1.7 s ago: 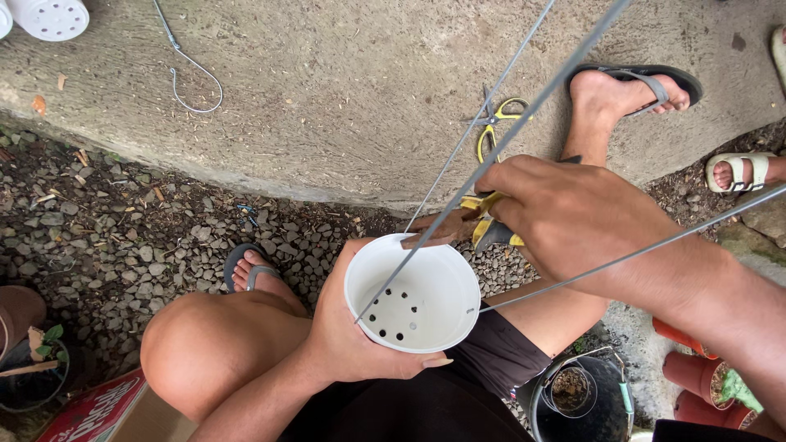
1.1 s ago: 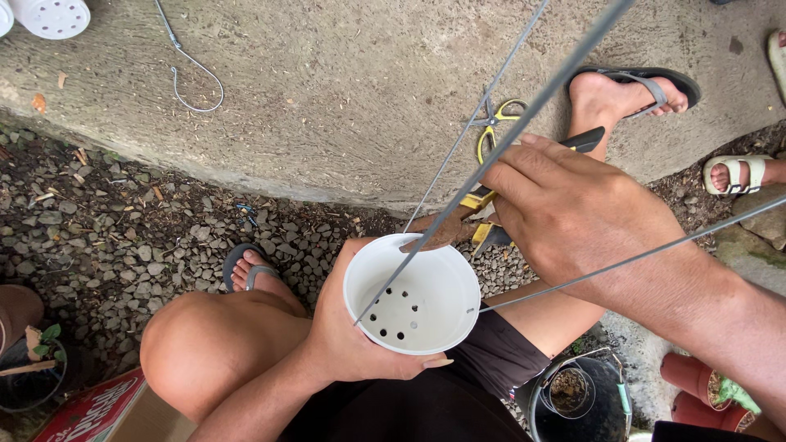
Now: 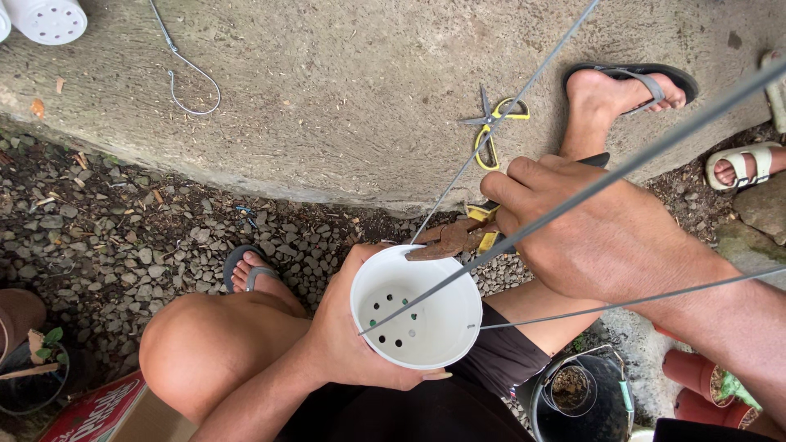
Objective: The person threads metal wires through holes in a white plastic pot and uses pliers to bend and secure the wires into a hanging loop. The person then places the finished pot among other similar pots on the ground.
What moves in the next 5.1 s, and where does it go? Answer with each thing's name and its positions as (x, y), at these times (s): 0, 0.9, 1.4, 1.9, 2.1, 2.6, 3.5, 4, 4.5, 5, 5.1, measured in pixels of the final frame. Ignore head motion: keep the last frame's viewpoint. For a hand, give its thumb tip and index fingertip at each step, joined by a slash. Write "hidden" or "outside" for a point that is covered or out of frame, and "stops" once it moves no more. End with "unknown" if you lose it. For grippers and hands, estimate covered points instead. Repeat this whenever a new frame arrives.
white plastic pot with hanging wires: (415, 306) (422, 305) (424, 308) (425, 314) (426, 313) (419, 294) (399, 284) (412, 294) stops
rusty pliers with yellow and black handles: (479, 228) (485, 222) (487, 226) (487, 230) (487, 228) (491, 179) (473, 198) (480, 225) stops
left hand: (432, 376)/(405, 260) (435, 375)/(408, 264) (435, 377)/(407, 267) (437, 382)/(409, 271) (441, 379)/(410, 270) (426, 369)/(408, 252) (411, 355)/(392, 236) (428, 360)/(403, 253) (429, 361)/(399, 258) stops
right hand: (519, 236)/(521, 218) (532, 220)/(522, 199) (536, 226)/(523, 198) (529, 234)/(507, 192) (531, 235)/(510, 203) (462, 235)/(453, 211) (472, 227)/(460, 205) (516, 237)/(502, 219) (516, 237)/(500, 221) (513, 232)/(515, 227) (513, 236)/(512, 225)

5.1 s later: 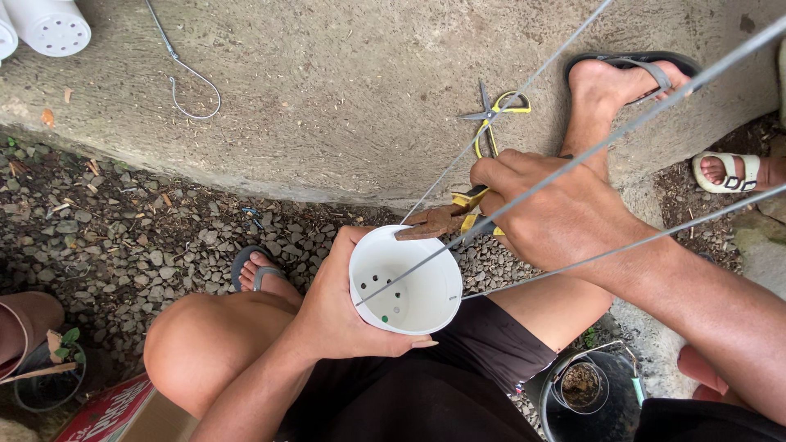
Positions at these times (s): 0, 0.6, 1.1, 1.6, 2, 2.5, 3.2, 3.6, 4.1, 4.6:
white plastic pot with hanging wires: (405, 280) (405, 282) (406, 283) (405, 276) (400, 254) (407, 206) (411, 186) (415, 183) (408, 208) (425, 244)
rusty pliers with yellow and black handles: (468, 211) (468, 213) (471, 216) (466, 210) (474, 181) (481, 165) (499, 212) (497, 211) (500, 163) (498, 177)
left hand: (423, 343)/(391, 247) (423, 346)/(390, 248) (425, 346)/(395, 248) (423, 340)/(392, 240) (419, 319)/(382, 215) (416, 272)/(358, 163) (451, 242)/(376, 146) (456, 240)/(406, 155) (443, 262)/(404, 177) (445, 305)/(417, 202)
right hand: (505, 221)/(504, 210) (507, 223)/(509, 211) (506, 219)/(508, 211) (506, 228)/(488, 205) (449, 208)/(431, 207) (470, 183)/(428, 168) (459, 208)/(453, 178) (453, 207)/(451, 180) (475, 183)/(475, 175) (530, 183)/(516, 167)

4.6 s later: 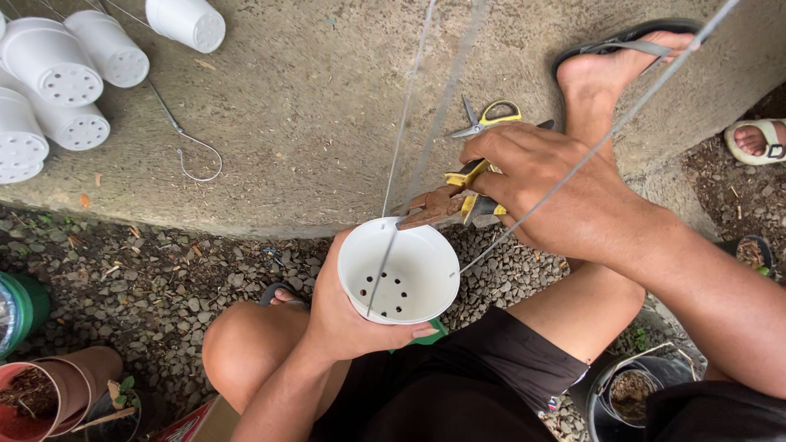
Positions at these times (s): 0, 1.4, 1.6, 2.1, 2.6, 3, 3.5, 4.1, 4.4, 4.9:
white plastic pot with hanging wires: (398, 270) (407, 284) (407, 284) (405, 286) (406, 283) (406, 286) (411, 279) (399, 284) (399, 280) (410, 255)
rusty pliers with yellow and black handles: (465, 193) (459, 208) (459, 211) (457, 213) (460, 214) (459, 217) (458, 215) (434, 174) (434, 171) (453, 176)
left hand: (424, 329)/(387, 229) (427, 350)/(397, 249) (428, 348)/(395, 251) (425, 351)/(392, 253) (426, 347)/(392, 251) (424, 349)/(393, 253) (426, 345)/(397, 241) (402, 352)/(391, 253) (404, 346)/(393, 246) (404, 323)/(388, 210)
right hand: (499, 194)/(481, 181) (488, 187)/(499, 185) (490, 205)/(502, 198) (491, 221)/(506, 209) (489, 225)/(494, 208) (489, 229)/(500, 215) (470, 237)/(459, 216) (407, 221)/(404, 218) (411, 212)/(407, 214) (459, 202)/(413, 203)

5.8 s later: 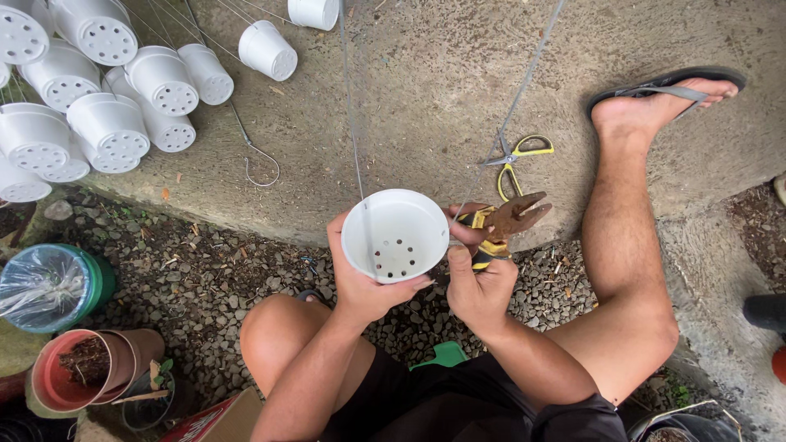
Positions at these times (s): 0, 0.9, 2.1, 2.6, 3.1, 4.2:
white plastic pot with hanging wires: (395, 236) (395, 235) (422, 259) (404, 362) (437, 324) (307, 116)
rusty pliers with yellow and black handles: (489, 231) (440, 185) (432, 161) stops
left hand: (427, 281)/(365, 211) (401, 291)/(369, 204) (364, 203)/(297, 95) unknown
right hand: (454, 246)/(449, 222) (428, 198)/(437, 185) (399, 294)/(415, 234) (384, 334)/(397, 265) (420, 345)/(427, 270) (377, 223)/(393, 178)

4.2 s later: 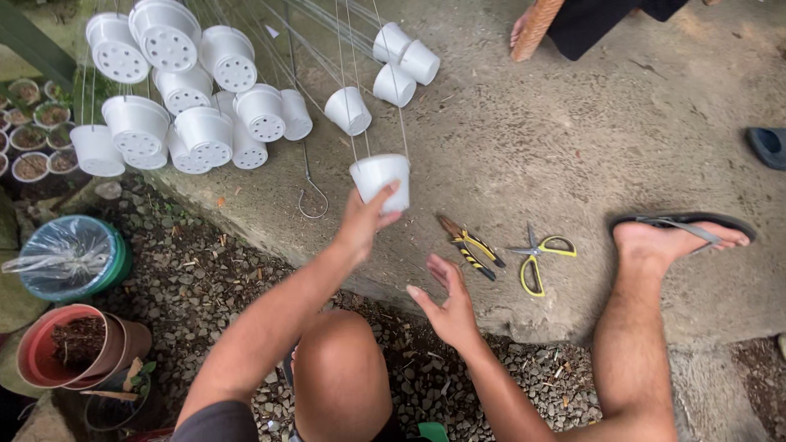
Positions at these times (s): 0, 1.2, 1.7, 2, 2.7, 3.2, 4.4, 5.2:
white plastic pot with hanging wires: (382, 183) (313, 111) stops
three-wire hanger with hook: (306, 168) (306, 168) (366, 292) (487, 409) (582, 364) (476, 309) (463, 361) (433, 366)
left hand: (399, 176)/(394, 170) (317, 110)/(292, 115) (382, 283)/(371, 232) (474, 435)/(499, 426) (528, 399)/(536, 391) (503, 318)/(508, 295) (480, 365)/(501, 326) (460, 352)/(462, 336)
right hand: (410, 289)/(434, 252) (296, 217)/(305, 203) (401, 421)/(401, 402) outside (560, 370)/(541, 345) (451, 321)/(442, 294) (461, 364)/(460, 359) (428, 370)/(442, 365)

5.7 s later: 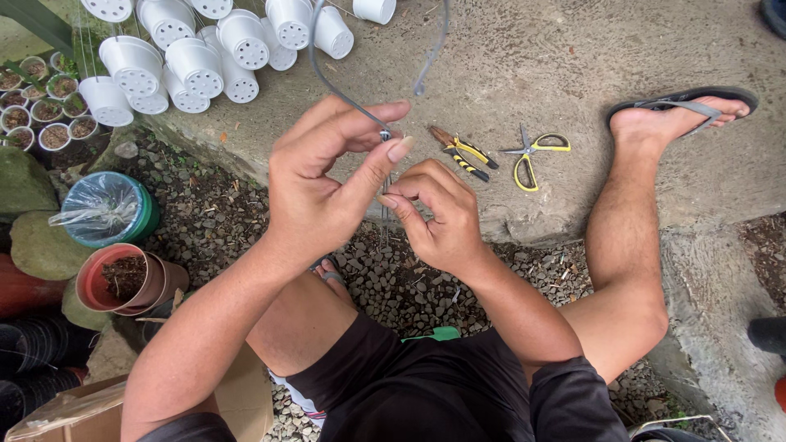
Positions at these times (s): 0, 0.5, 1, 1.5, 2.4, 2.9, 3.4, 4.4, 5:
rusty pliers with yellow and black handles: (461, 151) (461, 151) (461, 151) (461, 151) (461, 151) (461, 151) (461, 151) (466, 143) (514, 176)
three-wire hanger with hook: (386, 180) (370, 173) (375, 171) (319, 158) (360, 124) (439, 112) (429, 147) (421, 133) (432, 156)
left hand: (398, 147)/(395, 130) (372, 129)/(373, 114) (385, 127)/(381, 99) (297, 114)/(299, 95) (296, 11)/outside (419, 189)/(414, 181) (422, 215)/(433, 228) (405, 194)/(414, 205) (417, 228)/(428, 233)
right hand: (388, 197)/(397, 194) (389, 192)/(397, 189) (367, 206)/(376, 194) (351, 199)/(346, 188) (424, 284)/(416, 276) (422, 199)/(415, 193) (409, 145)/(399, 147) (452, 144)/(459, 128) (494, 147)/(490, 165)

